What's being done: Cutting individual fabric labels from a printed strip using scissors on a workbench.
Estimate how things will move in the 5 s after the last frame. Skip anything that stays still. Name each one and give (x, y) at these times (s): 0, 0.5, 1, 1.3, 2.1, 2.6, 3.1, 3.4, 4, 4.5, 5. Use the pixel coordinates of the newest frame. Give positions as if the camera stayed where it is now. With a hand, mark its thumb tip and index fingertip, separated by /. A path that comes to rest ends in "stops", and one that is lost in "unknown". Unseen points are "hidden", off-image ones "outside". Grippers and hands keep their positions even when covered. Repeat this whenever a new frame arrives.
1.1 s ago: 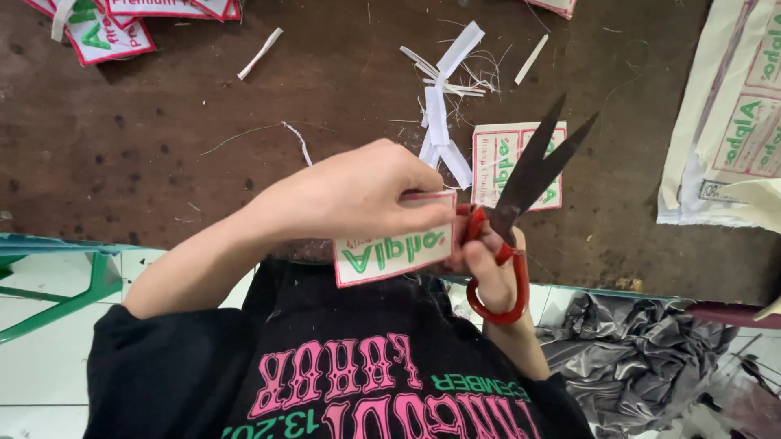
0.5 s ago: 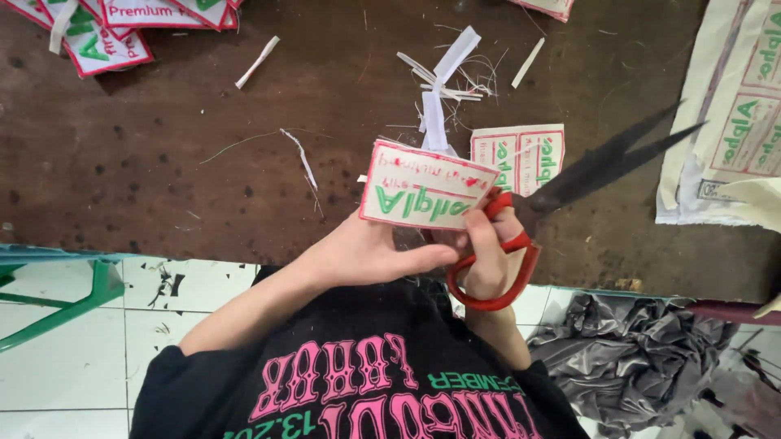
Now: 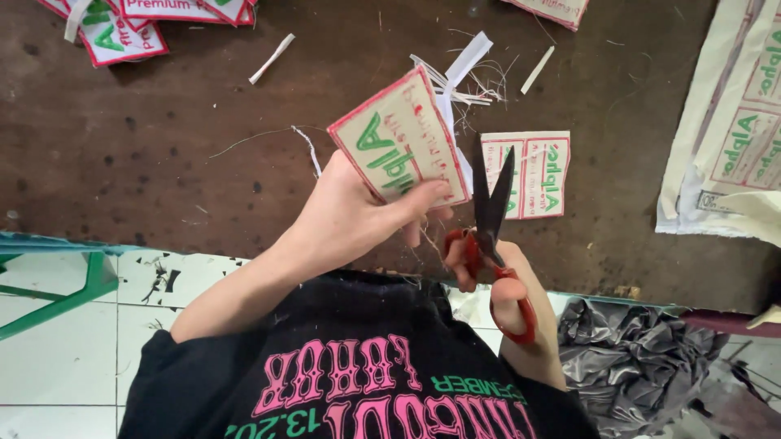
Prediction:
red-handled scissors: (487, 238) (477, 242) (469, 238) (465, 231) (468, 239) stops
red-bordered Alpha fabric label: (400, 144) (409, 138) (403, 140) (405, 150) (412, 164) (415, 172) (413, 172) (411, 174) (415, 178) (416, 180) (415, 189)
left hand: (450, 189)/(449, 188) (451, 179)/(452, 178) (446, 184)/(449, 186) (446, 187)/(449, 190) (441, 168)/(446, 145) (445, 165)/(438, 182) (444, 167)/(442, 177) (444, 169)/(437, 183) (447, 176)/(448, 180) (447, 178)/(442, 181) (445, 188)/(444, 185)
right hand: (516, 306)/(443, 263) (500, 305)/(445, 265) (490, 296)/(447, 267) (487, 290)/(443, 263) (485, 291)/(444, 264) (488, 291)/(436, 262) (494, 285)/(439, 261) (485, 289)/(434, 235) (498, 293)/(431, 247) (492, 291)/(430, 253) (481, 290)/(422, 245)

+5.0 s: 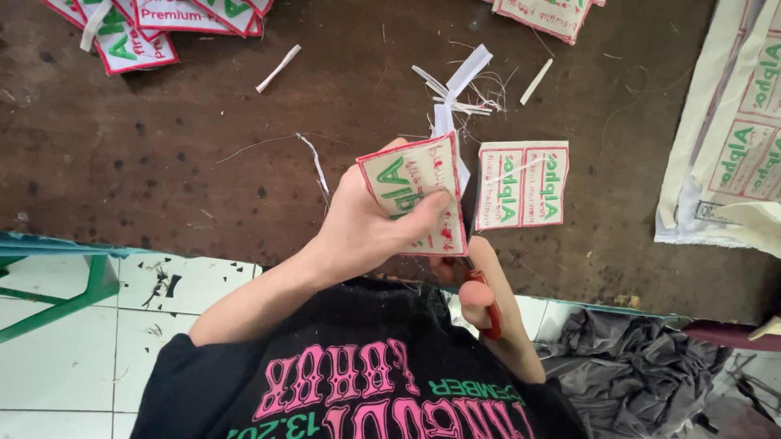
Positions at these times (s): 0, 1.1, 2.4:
red-handled scissors: (471, 250) (467, 234) (465, 237)
red-bordered Alpha fabric label: (416, 196) (417, 201) (424, 232)
left hand: (445, 195)/(444, 193) (443, 178)/(421, 188) (444, 217)/(433, 215)
right hand: (480, 295)/(423, 251) (470, 287)/(443, 272) (461, 301)/(397, 219)

